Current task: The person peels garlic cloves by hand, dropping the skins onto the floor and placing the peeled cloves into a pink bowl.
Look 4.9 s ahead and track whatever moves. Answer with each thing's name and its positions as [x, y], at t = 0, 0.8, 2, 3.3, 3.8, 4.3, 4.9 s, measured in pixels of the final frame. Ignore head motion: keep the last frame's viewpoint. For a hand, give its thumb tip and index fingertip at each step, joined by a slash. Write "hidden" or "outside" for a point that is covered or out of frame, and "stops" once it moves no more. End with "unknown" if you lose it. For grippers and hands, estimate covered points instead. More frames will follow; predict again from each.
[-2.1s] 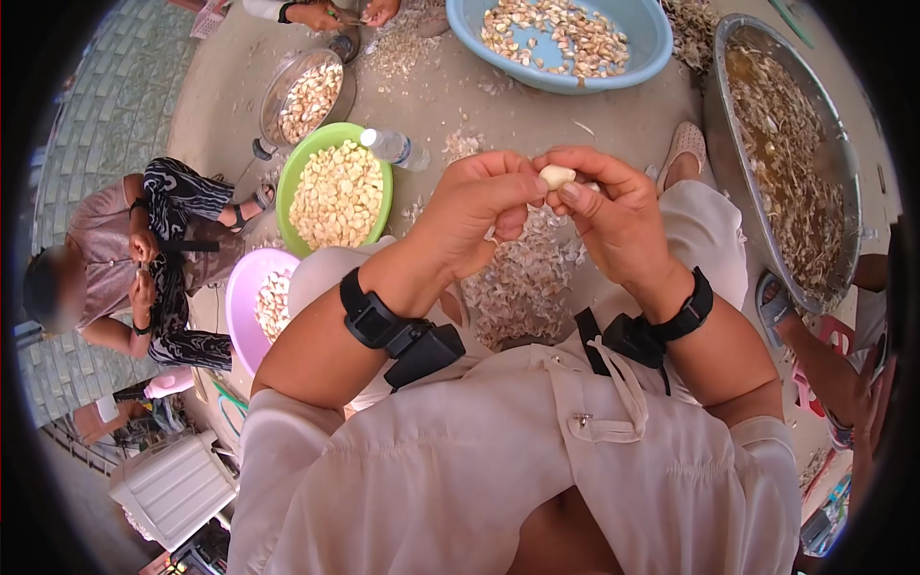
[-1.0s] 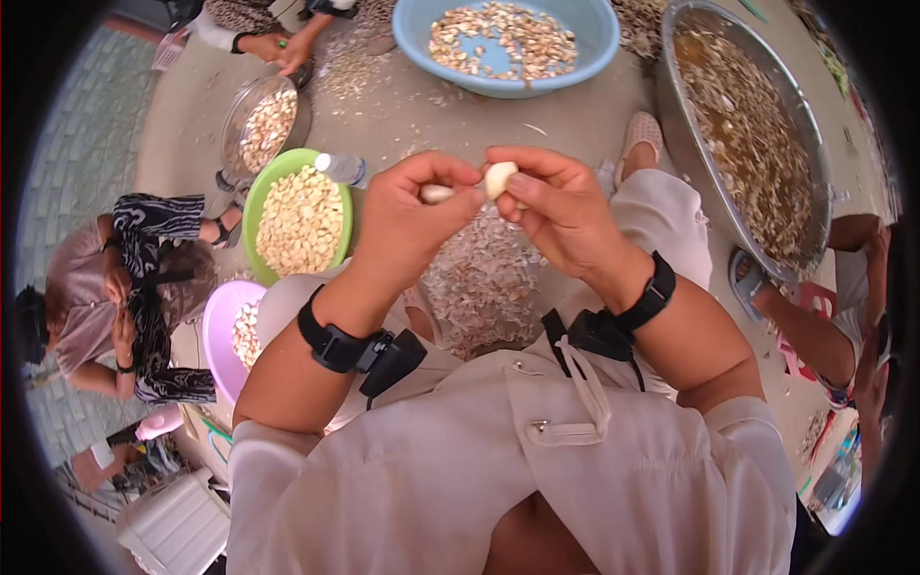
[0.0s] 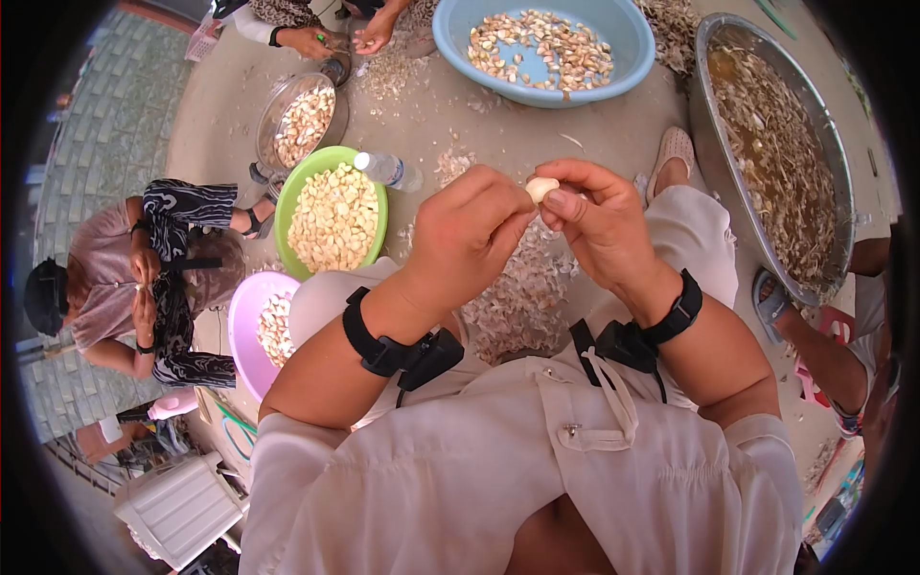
pale garlic clove: [540, 188] [532, 190] [544, 194] [516, 197] [440, 254] [353, 369] [331, 404]
left hand: [526, 213]/[526, 204] [545, 207]/[519, 201] [522, 186]/[524, 189] [506, 205]/[506, 205] [424, 262]/[425, 257] [328, 376]/[348, 368] [321, 403]/[326, 386]
right hand: [555, 196]/[540, 171] [558, 183]/[537, 170] [558, 207]/[543, 186] [527, 215]/[528, 186] [458, 272]/[449, 251] [365, 385]/[364, 351] [339, 424]/[334, 395]

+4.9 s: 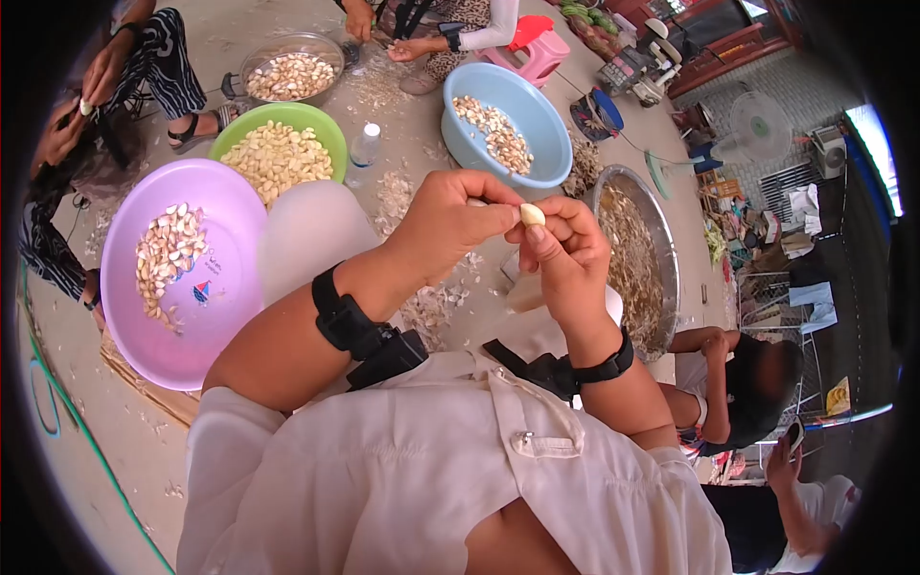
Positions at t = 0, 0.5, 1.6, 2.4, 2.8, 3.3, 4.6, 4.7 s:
pale garlic clove: [532, 214] [555, 226] [580, 248] hidden hidden hidden hidden hidden
peeled garlic clove: hidden hidden [582, 281] [636, 181] [480, 114] hidden hidden hidden
curved garlic clove: [476, 203] [511, 212] hidden hidden hidden hidden [554, 188] [550, 187]
left hand: [517, 213]/[519, 206] [546, 224]/[544, 221] [539, 230]/[538, 240] [489, 257]/[496, 248] [498, 253]/[503, 242] [487, 233]/[492, 228] [545, 194]/[545, 190] [542, 193]/[542, 190]
right hand: [535, 229]/[534, 210] [555, 238]/[557, 220] [590, 255]/[573, 245] [632, 167]/[627, 157] [484, 118]/[472, 102] [521, 154]/[509, 143] [562, 188]/[553, 175] [557, 188]/[548, 177]

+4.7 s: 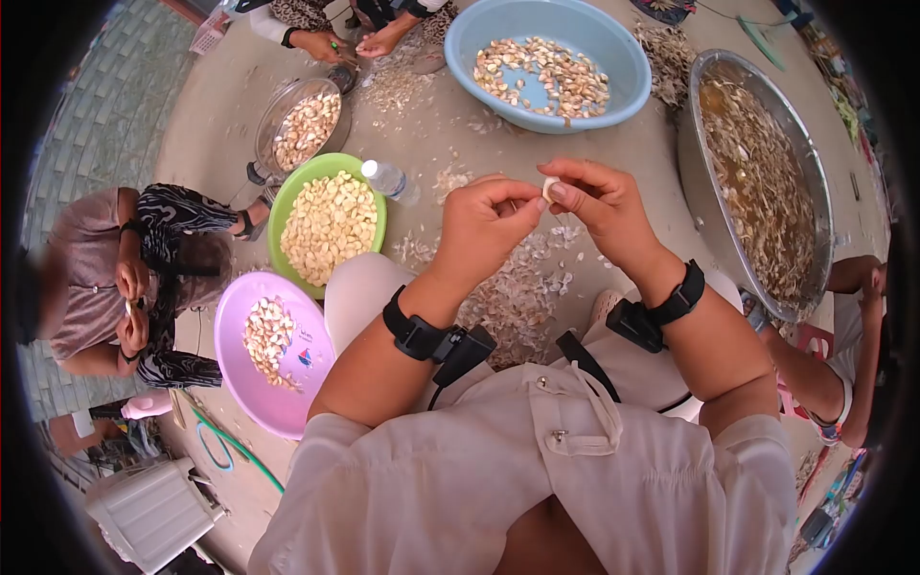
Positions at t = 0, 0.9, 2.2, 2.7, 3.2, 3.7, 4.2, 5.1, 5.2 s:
curved garlic clove: [549, 188] [551, 193] [545, 207] [545, 205] [548, 198] [548, 209] [560, 195] hidden hidden
small garlic clove: hidden hidden hidden hidden hidden hidden hidden [522, 228] [532, 211]
left hand: [537, 204]/[539, 196] [541, 216]/[544, 215] [536, 210]/[537, 204] [532, 203]/[534, 199] [541, 212]/[539, 212] [537, 227]/[536, 224] [530, 233]/[541, 234] [478, 166]/[527, 160] [482, 162]/[523, 154]
right hand: [557, 188]/[543, 171] [565, 187]/[539, 187] [554, 209]/[535, 197] [551, 205]/[535, 191] [556, 202]/[542, 181] [555, 218]/[540, 192] [577, 181]/[550, 177] [528, 240]/[511, 212] [536, 230]/[519, 200]

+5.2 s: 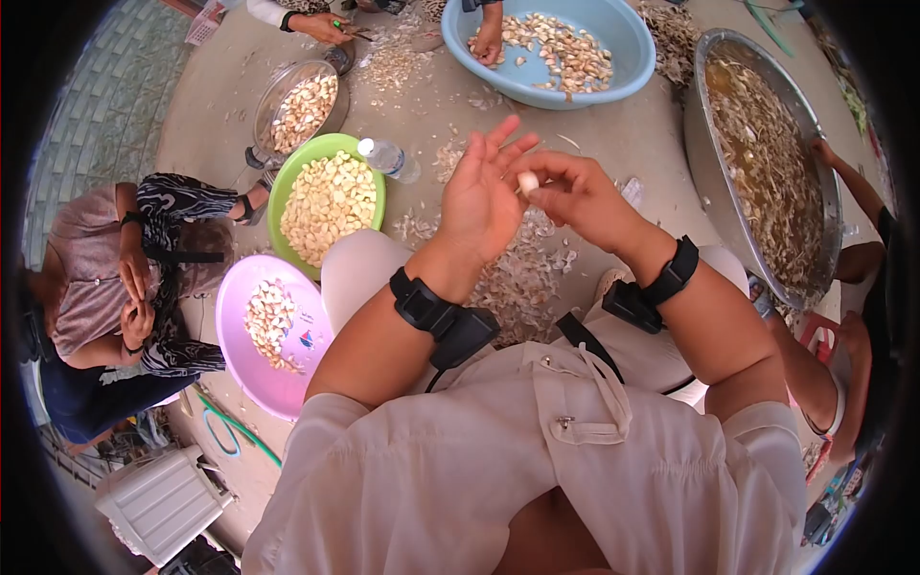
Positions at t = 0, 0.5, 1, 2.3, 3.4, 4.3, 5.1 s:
small garlic clove: [528, 183] [534, 158] [535, 170] [531, 167] [535, 160] [546, 169] [488, 201]
left hand: [474, 133]/[518, 125] [530, 172]/[527, 155] [518, 177]/[526, 179] [528, 178]/[530, 172] [506, 173]/[511, 170] [532, 193]/[536, 190] [513, 185]/[525, 197]
right hand: [532, 202]/[513, 172] [540, 172]/[525, 148] [548, 184]/[538, 164] [544, 170]/[532, 159] [547, 163]/[531, 150] [553, 155]/[526, 166] [533, 156]/[520, 151]

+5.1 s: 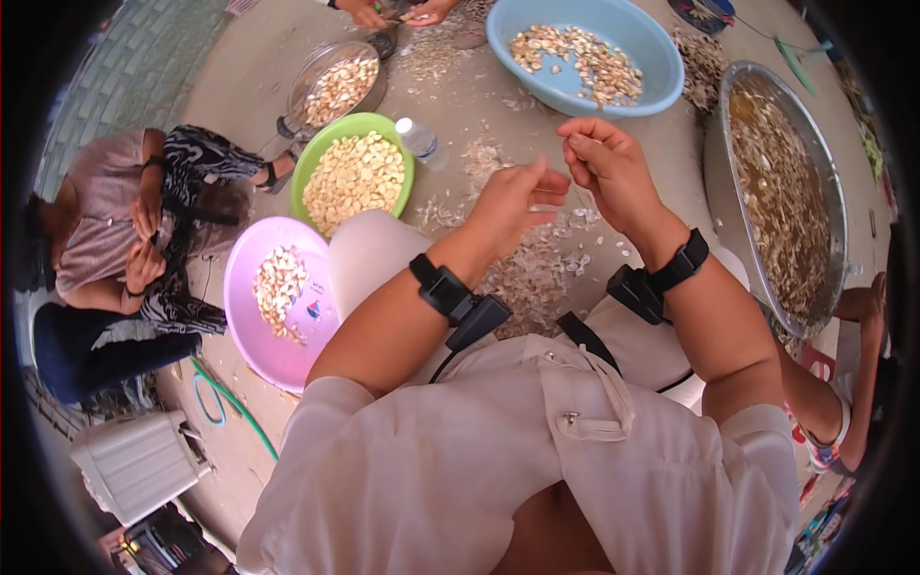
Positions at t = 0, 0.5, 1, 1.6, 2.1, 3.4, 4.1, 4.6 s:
small garlic clove: [527, 177] [493, 191] hidden hidden hidden hidden hidden hidden
left hand: [550, 169]/[559, 181] [492, 142]/[510, 153] [310, 150]/[314, 151] [270, 306]/[273, 306] [268, 271]/[261, 264] [292, 287]/[284, 276] [293, 290]/[292, 284] [294, 290]/[286, 285]
right hand: [572, 142]/[561, 137] [560, 139]/[545, 134] [582, 154]/[570, 149] [577, 154]/[570, 159] [574, 179]/[571, 171] [536, 184]/[533, 178] [550, 199]/[546, 190] [536, 198]/[535, 192]

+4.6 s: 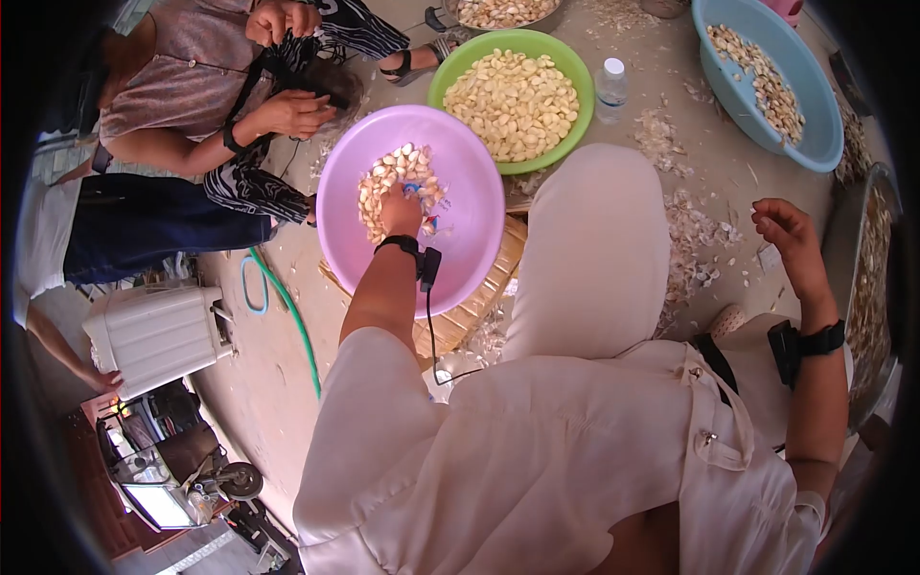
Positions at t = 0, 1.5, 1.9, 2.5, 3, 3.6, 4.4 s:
handful of unpeeled garlic cloves: hidden [389, 244] [384, 226] [377, 204] [395, 199] [496, 163] [842, 267]
left hand: [412, 195]/[402, 188] [393, 224]/[393, 225] [419, 237]/[406, 236] [397, 199]/[396, 201] [412, 194]/[407, 200] [485, 141]/[501, 142] [862, 231]/[858, 241]
right hand: [761, 220]/[756, 212] [748, 202]/[741, 191] [746, 202]/[740, 192] [738, 196]/[731, 188] [740, 198]/[734, 189] [781, 200]/[768, 180] [873, 252]/[869, 226]

